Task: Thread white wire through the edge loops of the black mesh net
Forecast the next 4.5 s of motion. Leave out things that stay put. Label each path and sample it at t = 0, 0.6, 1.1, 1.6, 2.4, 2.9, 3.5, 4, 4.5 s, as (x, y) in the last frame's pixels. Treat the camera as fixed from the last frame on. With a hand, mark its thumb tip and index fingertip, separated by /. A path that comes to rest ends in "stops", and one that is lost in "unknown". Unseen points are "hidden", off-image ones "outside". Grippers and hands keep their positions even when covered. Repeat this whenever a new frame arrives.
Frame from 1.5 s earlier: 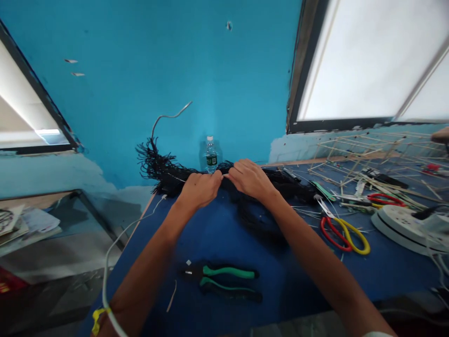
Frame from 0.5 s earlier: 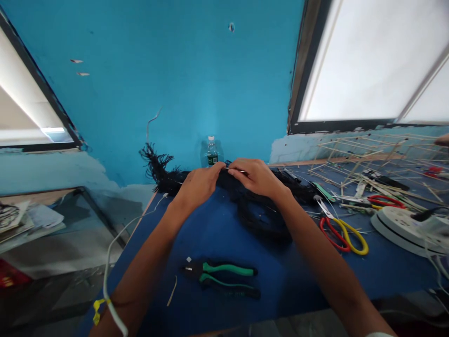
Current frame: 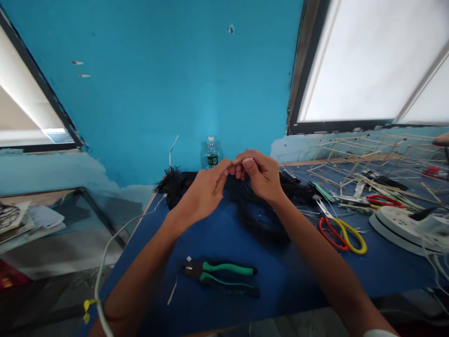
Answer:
black mesh net: (177, 187) (171, 193) (213, 230) (212, 225) (204, 216) (201, 217) (209, 210) (209, 195) (216, 189)
white wire: (173, 178) (156, 187) (238, 168) (202, 238) (190, 253) (189, 253) (202, 233) (207, 200) (215, 191)
left hand: (229, 172)/(233, 178) (232, 168)/(233, 177) (238, 175)/(236, 183) (233, 175)/(228, 183) (227, 179)/(221, 186) (222, 181)/(216, 188) (214, 164)/(209, 173) (167, 143)/(170, 140) unknown
right hand: (244, 159)/(233, 168) (249, 156)/(234, 163) (245, 151)/(235, 167) (236, 159)/(238, 158) (230, 174)/(239, 178) (226, 178)/(237, 183) (234, 159)/(231, 160) (243, 185)/(229, 187) (232, 158)/(232, 173)

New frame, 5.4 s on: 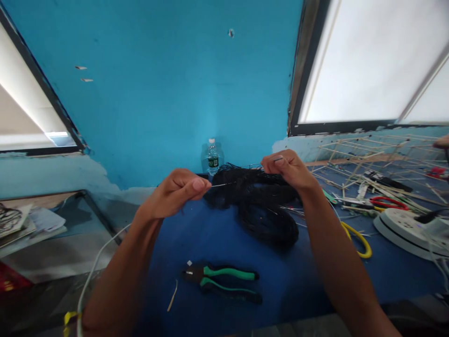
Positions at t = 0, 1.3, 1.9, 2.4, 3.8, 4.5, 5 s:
black mesh net: (228, 187) (231, 190) (211, 167) (210, 167) (219, 170) (236, 173) (234, 179)
white wire: (226, 184) (237, 151) (253, 164) (226, 137) (248, 199) (230, 213) (219, 180)
left hand: (204, 180)/(183, 199) (223, 165)/(229, 180) (237, 186)/(228, 196) (238, 188)/(229, 203) (244, 198)/(227, 203) (228, 188)/(222, 191) (214, 167)/(219, 172)
right hand: (277, 158)/(285, 173) (270, 137)/(266, 149) (238, 170)/(240, 178) (237, 176)/(226, 176) (254, 159)/(259, 168) (246, 162)/(245, 171) (247, 158)/(256, 170)

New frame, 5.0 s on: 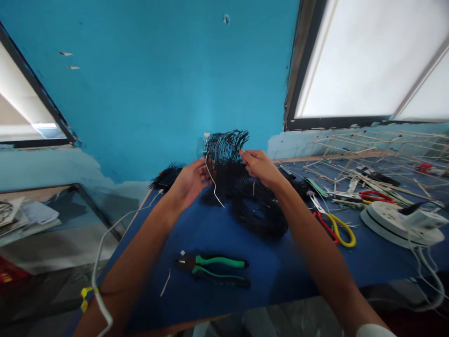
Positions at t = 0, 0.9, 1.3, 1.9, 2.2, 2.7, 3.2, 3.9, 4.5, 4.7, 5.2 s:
black mesh net: (226, 173) (227, 190) (226, 190) (224, 194) (219, 198) (218, 187) (228, 179) (227, 159) (224, 163) (221, 166) (218, 169)
white wire: (210, 173) (227, 174) (226, 172) (229, 173) (229, 180) (220, 171) (227, 158) (225, 112) (223, 114) (210, 123) (216, 122)
left hand: (206, 160)/(211, 166) (209, 181)/(193, 197) (209, 181)/(197, 195) (227, 172)/(215, 183) (227, 177)/(212, 184) (210, 168)/(199, 179) (210, 164)/(206, 170) (207, 142)/(198, 142) (188, 139)/(176, 138) (204, 146)/(196, 150) (211, 144)/(203, 149)
right hand: (239, 151)/(248, 164) (243, 177)/(260, 185) (243, 174)/(260, 182) (230, 173)/(247, 180) (227, 180)/(245, 183) (232, 174)/(251, 187) (245, 164)/(261, 175) (255, 131)/(257, 141) (253, 138)/(254, 140) (247, 141)/(249, 142) (234, 143)/(246, 121)

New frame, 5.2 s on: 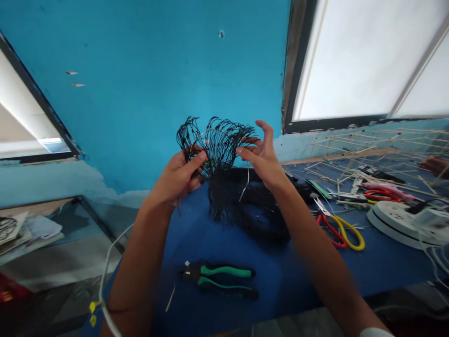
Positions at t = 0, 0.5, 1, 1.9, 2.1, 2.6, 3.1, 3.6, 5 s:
black mesh net: (220, 176) (214, 181) (219, 185) (231, 175) (232, 176) (248, 198) (252, 212) (237, 204) (233, 223)
white wire: (216, 131) (207, 126) (215, 132) (226, 126) (229, 124) (229, 152) (231, 178) (218, 189) (210, 207)
left hand: (212, 152)/(204, 158) (197, 149)/(191, 154) (203, 154)/(195, 154) (205, 162)/(197, 150) (194, 149)/(193, 147) (217, 183)/(214, 158) (221, 209)/(224, 208) (212, 183)/(210, 198) (217, 219)/(220, 221)
right hand: (235, 150)/(245, 128) (245, 144)/(244, 151) (237, 147)/(245, 152) (253, 143)/(256, 142) (261, 138)/(266, 135) (259, 157)/(257, 155) (260, 164)/(256, 165) (228, 183)/(227, 174) (218, 202)/(217, 204)

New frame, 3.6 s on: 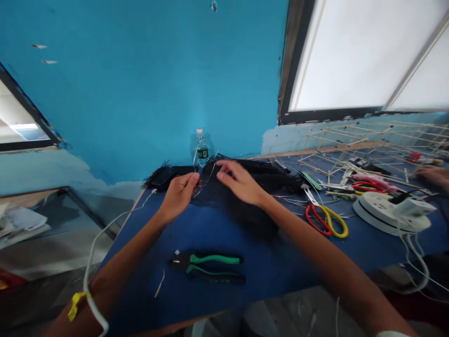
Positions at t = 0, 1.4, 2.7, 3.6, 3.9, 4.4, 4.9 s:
black mesh net: (226, 195) (219, 214) (196, 190) (196, 198) (183, 201) (173, 203) hidden
white wire: (207, 180) (200, 198) (201, 172) (200, 179) (188, 179) (177, 182) hidden
left hand: (201, 174)/(199, 188) (205, 210)/(208, 212) (200, 162)/(200, 162) (194, 156)/(195, 166) (179, 154)/(177, 161) (166, 146)/(162, 156) unknown
right hand: (218, 173)/(217, 165) (207, 193)/(206, 195) (206, 143)/(205, 145) (198, 157)/(205, 160) (212, 161)/(210, 155) (198, 172)/(202, 164) (238, 182)/(225, 170)

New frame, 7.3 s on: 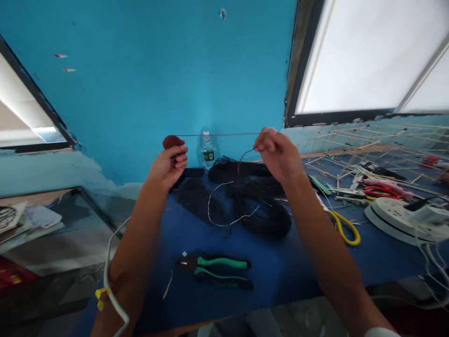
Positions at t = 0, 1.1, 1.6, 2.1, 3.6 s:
brown twine ball: (173, 143) (184, 173) (152, 174) (198, 157) (213, 129)
left hand: (186, 150)/(183, 144) (189, 168)/(185, 167) (157, 163)/(150, 166) (217, 166)/(209, 154) (251, 150)/(241, 133)
right hand: (267, 130)/(273, 154) (351, 115)/(345, 145) unknown

